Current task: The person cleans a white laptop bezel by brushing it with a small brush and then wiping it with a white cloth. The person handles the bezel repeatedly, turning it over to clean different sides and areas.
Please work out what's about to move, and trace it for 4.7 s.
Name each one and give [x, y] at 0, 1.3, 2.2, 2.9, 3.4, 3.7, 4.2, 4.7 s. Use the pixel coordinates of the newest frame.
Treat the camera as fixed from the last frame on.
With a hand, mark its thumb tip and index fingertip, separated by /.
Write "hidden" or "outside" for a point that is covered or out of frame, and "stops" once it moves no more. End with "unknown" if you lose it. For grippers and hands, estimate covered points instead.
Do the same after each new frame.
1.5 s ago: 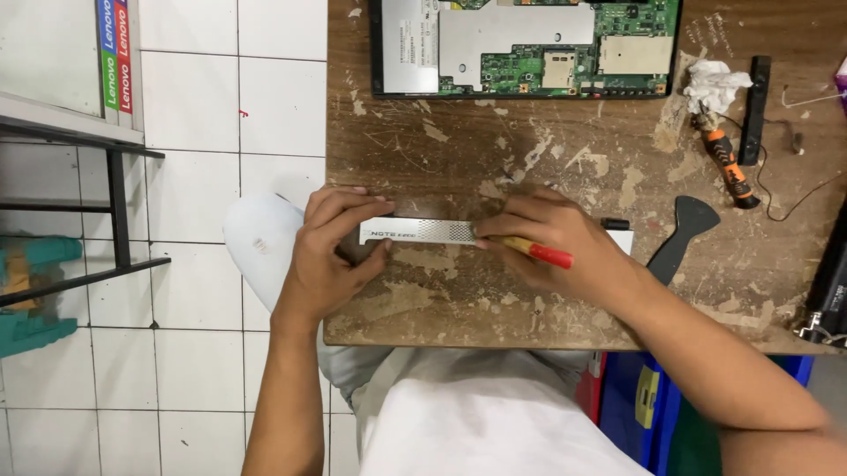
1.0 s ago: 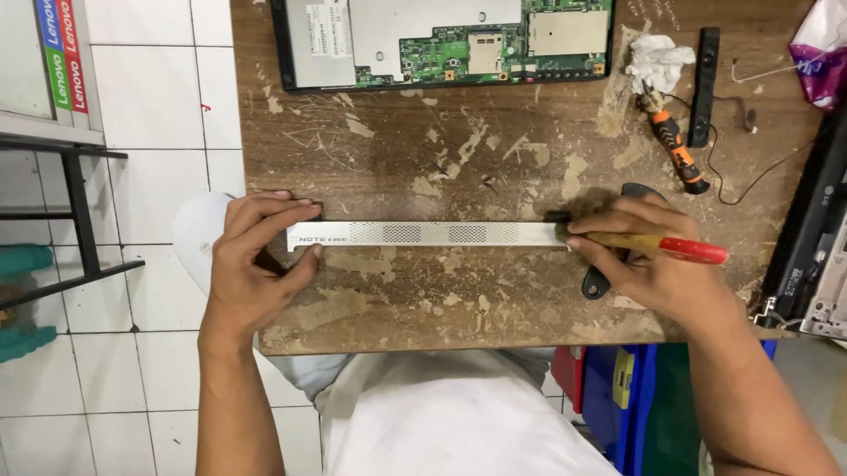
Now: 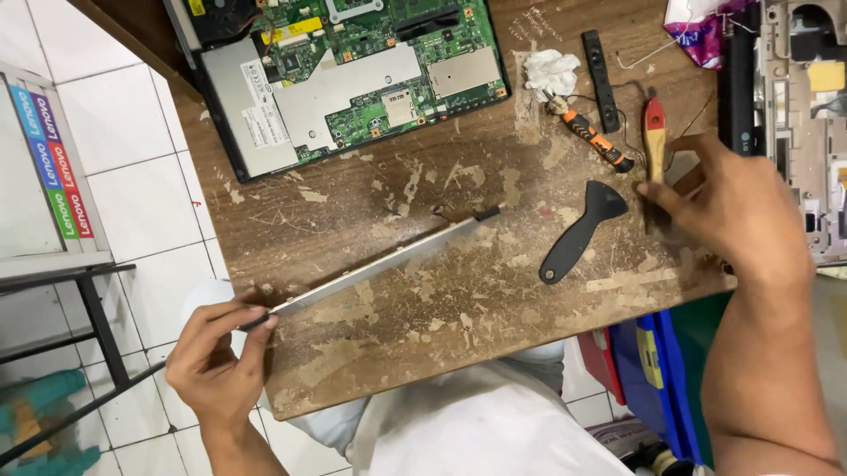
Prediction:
white laptop bezel strip: [377, 267] [360, 245] [415, 228] [407, 233] [408, 232] [407, 232] [408, 232] [411, 224]
small brush with red-tipped wooden handle: [655, 159] [638, 171] stops
crumpled white cloth: [551, 73] [550, 173] [338, 295] [484, 177] [463, 188] [482, 180] [438, 222] [384, 262]
left hand: [273, 316]/[256, 310] [276, 320]/[261, 308] [325, 298]/[320, 292] stops
right hand: [645, 187]/[672, 150] [548, 186]/[534, 165] [354, 303]/[340, 292] [473, 177]/[465, 176] [455, 190]/[447, 187] [468, 179]/[459, 176] [438, 217]/[427, 215] [381, 263]/[374, 261]

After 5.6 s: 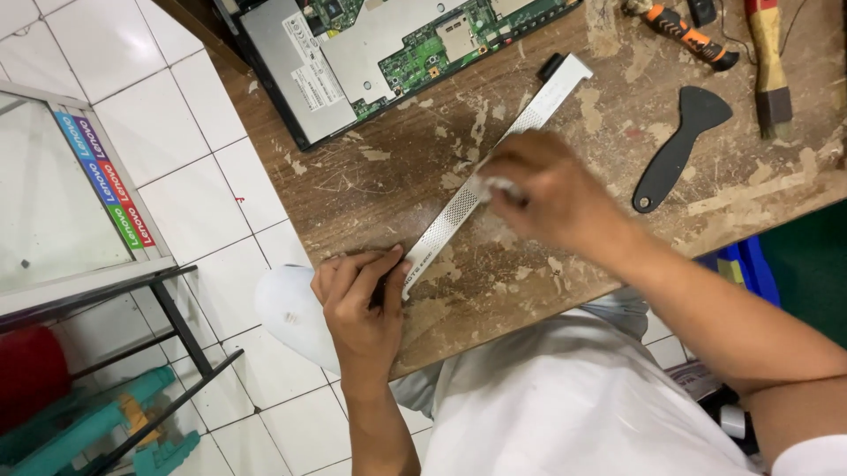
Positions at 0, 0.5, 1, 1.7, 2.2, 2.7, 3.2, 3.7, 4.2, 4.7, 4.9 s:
crumpled white cloth: [495, 186] [515, 161] [469, 202] [478, 216] [567, 102] [501, 180] [507, 163] [483, 200] [574, 93] [590, 82] [577, 98]
left hand: [407, 260]/[401, 250] [408, 261]/[402, 252] [394, 269]/[401, 251] [422, 274]/[401, 245] [418, 268]/[400, 234] stops
right hand: [491, 186]/[483, 180] [511, 164]/[500, 160] [474, 201]/[461, 199] [477, 212]/[466, 211] [566, 112]/[551, 105] [507, 182]/[492, 178] [515, 159]/[497, 159] [491, 196]/[478, 194] [562, 107]/[552, 93] [581, 91]/[573, 79] [572, 98]/[562, 89]

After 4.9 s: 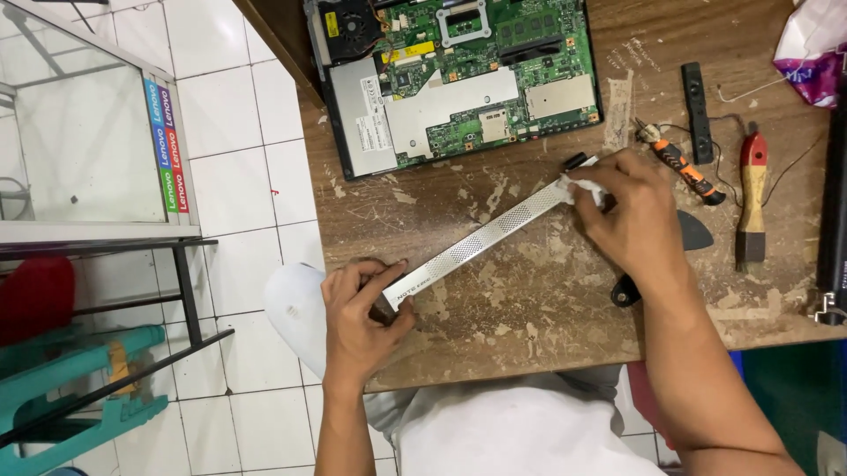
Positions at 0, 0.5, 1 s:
crumpled white cloth: [581, 190] [577, 171] [586, 162]
right hand: [577, 189]/[570, 180] [579, 175]/[570, 160] [596, 162]/[579, 151]

